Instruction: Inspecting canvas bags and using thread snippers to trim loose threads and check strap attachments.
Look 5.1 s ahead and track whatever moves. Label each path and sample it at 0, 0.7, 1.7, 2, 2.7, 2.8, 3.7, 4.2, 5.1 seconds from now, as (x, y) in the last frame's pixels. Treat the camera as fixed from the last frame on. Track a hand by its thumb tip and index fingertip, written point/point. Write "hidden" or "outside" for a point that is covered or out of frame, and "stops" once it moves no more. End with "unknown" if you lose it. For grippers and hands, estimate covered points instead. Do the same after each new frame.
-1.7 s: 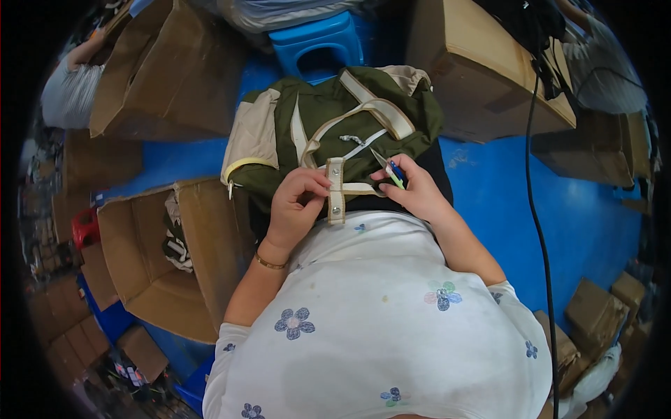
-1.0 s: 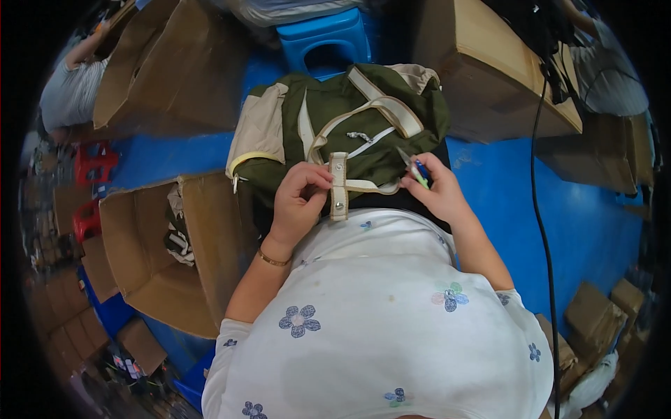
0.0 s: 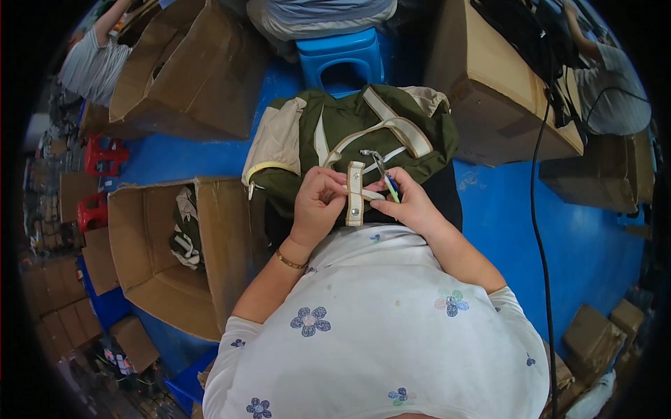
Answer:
blue and green thread snippers: (387, 180) (394, 181) (395, 191) (394, 193) (402, 193) (400, 206) (401, 212) (403, 221) (403, 220)
left hand: (344, 196)/(342, 193) (343, 195)/(347, 184) (371, 216)/(371, 199) (374, 219)/(371, 201) (369, 212)/(362, 195) (370, 212)/(363, 196) (368, 215)/(364, 200) (357, 220)/(360, 203) (360, 223)/(365, 205)
right hand: (373, 206)/(379, 186) (379, 198)/(387, 183) (385, 208)/(394, 194) (387, 207)/(399, 191) (398, 211)/(403, 191) (398, 222)/(400, 201) (407, 225)/(403, 203) (406, 232)/(399, 209) (408, 231)/(399, 209)

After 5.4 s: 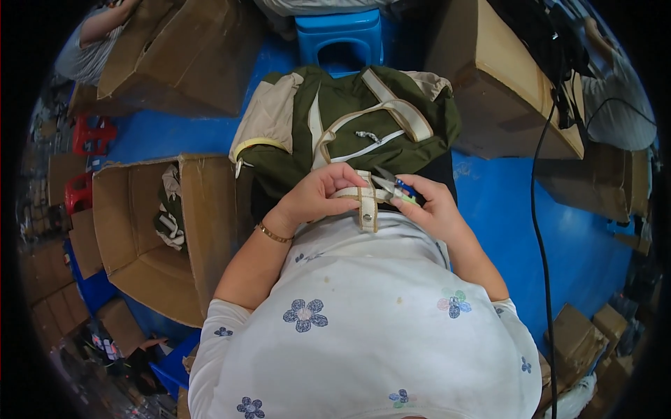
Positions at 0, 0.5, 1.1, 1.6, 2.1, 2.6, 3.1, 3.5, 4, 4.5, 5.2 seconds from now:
olive green canvas bag with cream straps: (345, 126) (344, 121) (343, 119) (347, 115) (352, 110) (347, 113) (341, 119) (342, 119) (341, 114) (343, 115) (342, 96)
blue and green thread snippers: (398, 189) (390, 198) (391, 198) (397, 188) (397, 154) (397, 153) (392, 152) (392, 151) (392, 138) (372, 150) (438, 124)
left hand: (355, 205)/(363, 186) (360, 200)/(365, 183) (361, 199)/(366, 183) (357, 197)/(360, 180) (349, 178)/(354, 168) (355, 170)/(351, 171) (349, 174)/(353, 183) (353, 173)/(354, 182) (356, 180)/(355, 188) (352, 167)/(354, 179) (306, 176)/(305, 160)
right hand: (396, 202)/(395, 181) (403, 213)/(394, 188) (404, 212)/(395, 187) (400, 205)/(399, 178) (382, 167)/(387, 156) (379, 158)/(384, 161) (379, 162)/(383, 162) (379, 161)/(384, 161) (378, 152)/(382, 147) (361, 167)/(365, 157) (421, 160)/(426, 141)

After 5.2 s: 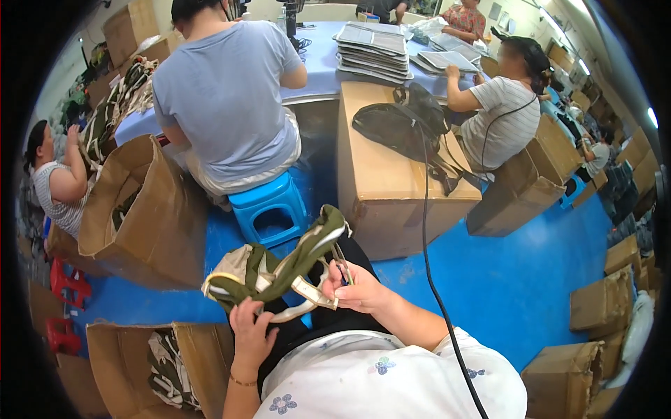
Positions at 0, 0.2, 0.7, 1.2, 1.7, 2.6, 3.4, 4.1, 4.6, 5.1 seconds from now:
olive green canvas bag with cream straps: (277, 268) (270, 270) (222, 295) (235, 312) (236, 311) (250, 308) (261, 313) (258, 317) stops
blue and green thread snippers: (342, 266) (338, 258) (327, 270) (311, 285) (307, 298) (313, 291) (267, 305) (263, 290) (273, 285) (280, 302)
left hand: (273, 330)/(268, 318) (248, 309)/(242, 307) (136, 298)/(143, 297) (171, 333)/(164, 333) (193, 328)/(185, 315) (222, 285)/(205, 273) (223, 307)/(245, 300) (236, 310)/(229, 293) (245, 307)/(238, 292) (247, 305)/(236, 289)
right hand: (339, 295)/(340, 281) (326, 287)/(333, 269) (318, 285)/(323, 275) (306, 298)/(308, 292) (303, 308)/(305, 304) (306, 306)/(313, 300) (268, 318)/(268, 306) (261, 304)/(261, 291) (268, 298)/(270, 286) (285, 311)/(283, 299)

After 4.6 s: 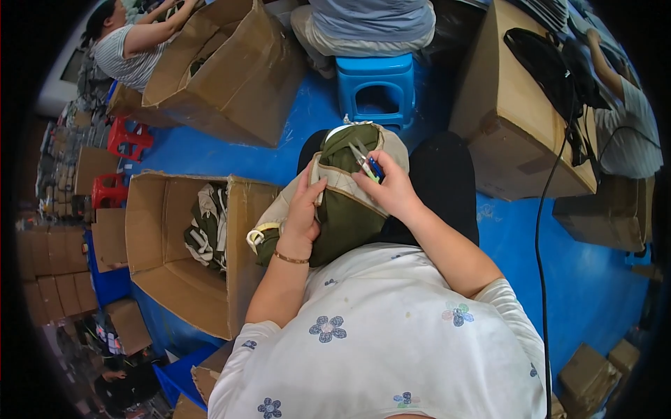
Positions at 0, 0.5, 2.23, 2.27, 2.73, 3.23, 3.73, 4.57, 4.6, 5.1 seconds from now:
olive green canvas bag with cream straps: (338, 197) (337, 198) (339, 194) (339, 194) (341, 189) (356, 188) (376, 182) (392, 178) (392, 178) (398, 170)
blue and green thread snippers: (367, 164) (369, 187) (386, 184) (384, 182) (390, 186) (427, 192) (453, 197) (486, 163) (488, 161) (491, 155)
left hand: (324, 179)/(320, 160) (329, 178)/(321, 156) (313, 176)/(322, 158) (312, 177)/(322, 159) (290, 171)/(279, 160) (362, 201)/(346, 187) (389, 182)/(395, 179) (320, 236)/(313, 210) (324, 239)/(315, 211) (349, 220)/(340, 213)
right hand: (356, 177)/(363, 165) (370, 199)/(373, 184) (373, 196)/(385, 182) (368, 199)/(382, 184) (373, 209)/(382, 191) (404, 209)/(416, 192) (429, 203)/(444, 195) (466, 170)/(475, 169) (468, 167)/(476, 167) (474, 162)/(479, 161)

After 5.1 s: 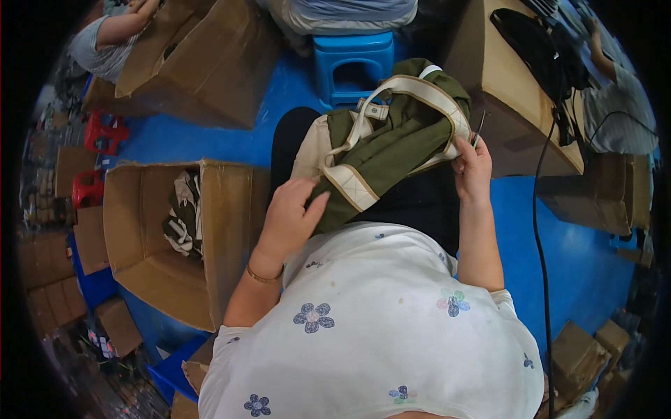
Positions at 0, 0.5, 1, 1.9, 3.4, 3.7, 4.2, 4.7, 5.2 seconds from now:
olive green canvas bag with cream straps: (380, 147) (373, 132) (385, 128) (274, 150) (311, 167) (316, 161) (308, 151) (236, 74) (167, 82)
blue and green thread snippers: (477, 132) (475, 127) (471, 128) (452, 125) (388, 153) (390, 151) (430, 147) (415, 140) (417, 140)
left hand: (330, 199)/(320, 192) (300, 139)/(313, 140) (339, 150)/(337, 135) (338, 221)/(335, 222) (321, 252)/(319, 226) (287, 246)/(286, 214) (275, 197)/(268, 177) (148, 57)/(144, 44) (88, 53)/(92, 52)
right hand: (459, 138)/(464, 138) (458, 132)/(463, 131) (456, 129)/(459, 132) (439, 129)/(443, 131) (375, 155)/(379, 151) (377, 155)/(382, 151) (420, 158)/(428, 149) (408, 148)/(417, 140) (411, 148)/(418, 139)

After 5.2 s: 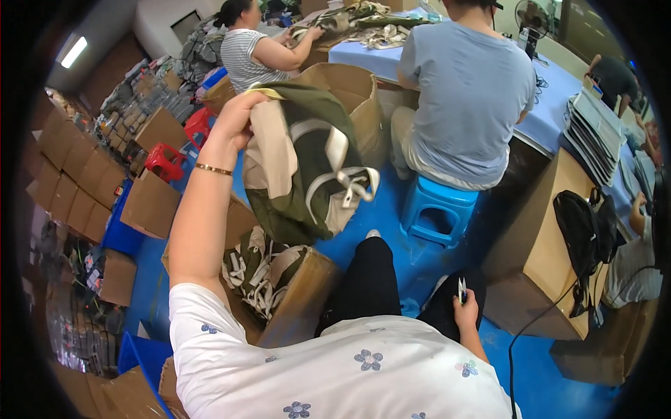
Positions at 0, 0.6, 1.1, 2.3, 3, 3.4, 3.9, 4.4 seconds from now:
olive green canvas bag with cream straps: (304, 162) (291, 190) outside hidden hidden (368, 54) stops
blue and green thread snippers: (462, 291) (459, 295) (456, 298) (472, 297) (465, 305) (456, 303) (453, 295) (461, 297)
olive green canvas bag with cream straps: hidden hidden hidden (288, 280) (288, 280) (288, 281) (225, 235) (321, 261)
left hand: (264, 98)/(267, 100) (232, 76)/(239, 82) outside (235, 265)/(230, 263) (329, 291)/(339, 281) (292, 281)/(293, 276) (194, 240)/(193, 240) (219, 160)/(223, 158)

